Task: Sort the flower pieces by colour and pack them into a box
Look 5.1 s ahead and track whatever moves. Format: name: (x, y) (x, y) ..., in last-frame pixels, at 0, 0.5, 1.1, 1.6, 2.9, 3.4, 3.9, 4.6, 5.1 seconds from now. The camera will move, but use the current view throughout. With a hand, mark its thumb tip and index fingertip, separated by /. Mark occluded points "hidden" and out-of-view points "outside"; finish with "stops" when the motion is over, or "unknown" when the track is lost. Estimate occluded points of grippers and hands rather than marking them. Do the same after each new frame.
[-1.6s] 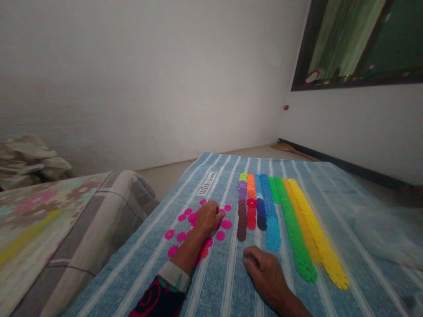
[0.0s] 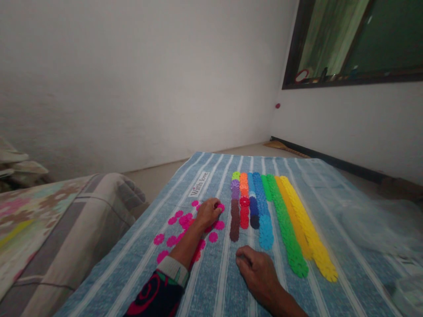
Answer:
pink flower piece: (221, 208) (219, 204) (223, 191) (224, 193) (227, 192) stops
pink flower piece: (219, 225) (219, 225) (219, 225) (219, 225) (219, 225) (219, 225) (220, 225) (216, 239) (216, 241)
left hand: (220, 209)/(220, 208) (219, 204)/(218, 205) (223, 193)/(225, 193) (220, 193)/(222, 195) (221, 196)/(224, 195) (217, 224)/(216, 226) (216, 228)/(219, 226) (210, 239)/(215, 241) (209, 240)/(212, 244)

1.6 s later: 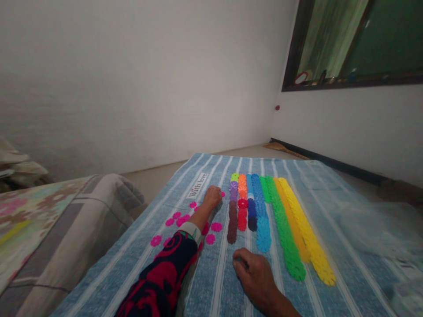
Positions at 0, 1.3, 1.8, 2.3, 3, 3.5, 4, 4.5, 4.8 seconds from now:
pink flower piece: (217, 227) (217, 227) (217, 227) (218, 227) (213, 241) (213, 242) (213, 245) (214, 245) (216, 219)
left hand: (218, 194)/(221, 197) (220, 197)/(223, 196) (215, 226)/(214, 228) (214, 230)/(216, 228) (207, 241)/(213, 243) (207, 242)/(210, 246) (209, 247)/(213, 245) (213, 249)/(213, 248) (216, 220)/(215, 220)

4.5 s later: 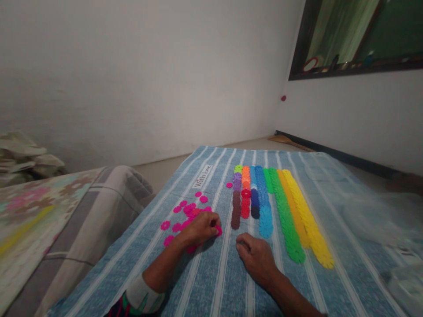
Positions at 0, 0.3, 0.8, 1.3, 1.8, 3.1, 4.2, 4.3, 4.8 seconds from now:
pink flower piece: (218, 230) (220, 207) (229, 185) stops
left hand: (217, 233)/(217, 232) (220, 208)/(218, 208) (229, 187)/(228, 187) (227, 187)/(230, 185) (224, 191)/(226, 187) (228, 189)/(230, 187) (216, 189)/(220, 186) (209, 189)/(214, 188) (201, 199)/(200, 201)

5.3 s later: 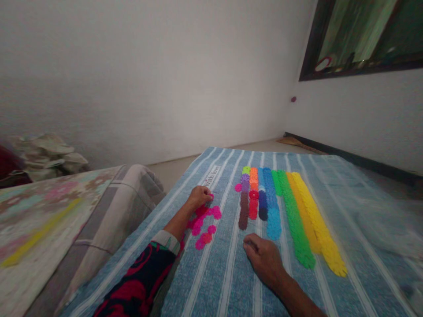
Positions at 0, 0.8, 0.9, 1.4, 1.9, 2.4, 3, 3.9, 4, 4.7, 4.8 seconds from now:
pink flower piece: (211, 197) (208, 194) (208, 194) (208, 194) (223, 190) (238, 187) stops
left hand: (211, 198)/(210, 198) (206, 196)/(207, 195) (206, 196)/(207, 194) (206, 197)/(206, 194) (224, 193)/(224, 192) (237, 191)/(239, 189) (237, 191)/(240, 185) (212, 209)/(214, 205) (211, 210)/(213, 206) (220, 217)/(217, 214) (220, 217)/(217, 215)

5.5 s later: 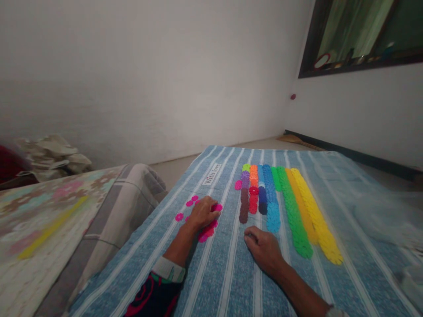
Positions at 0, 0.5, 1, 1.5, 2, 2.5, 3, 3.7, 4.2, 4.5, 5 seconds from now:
pink flower piece: (219, 208) (219, 207) (220, 207) (220, 208) (223, 208) (224, 209) (228, 198) (238, 186) (238, 186) (237, 187) (237, 190)
left hand: (219, 211)/(216, 212) (221, 205)/(219, 214) (218, 210)/(219, 208) (218, 211)/(220, 209) (222, 211)/(224, 211) (223, 210)/(226, 212) (226, 200)/(231, 199) (233, 187)/(237, 188) (235, 190)/(236, 189) (233, 191)/(235, 186) (193, 204)/(195, 206)

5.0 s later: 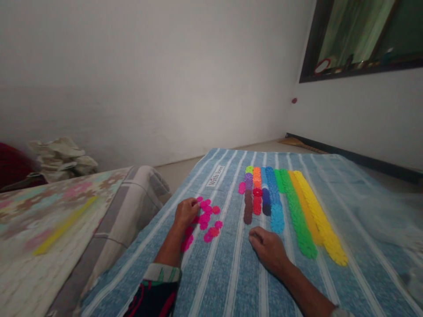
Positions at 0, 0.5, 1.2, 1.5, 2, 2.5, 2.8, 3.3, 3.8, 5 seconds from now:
right hand: (251, 236)/(248, 238) (253, 238)/(250, 238) (260, 248)/(257, 249) stops

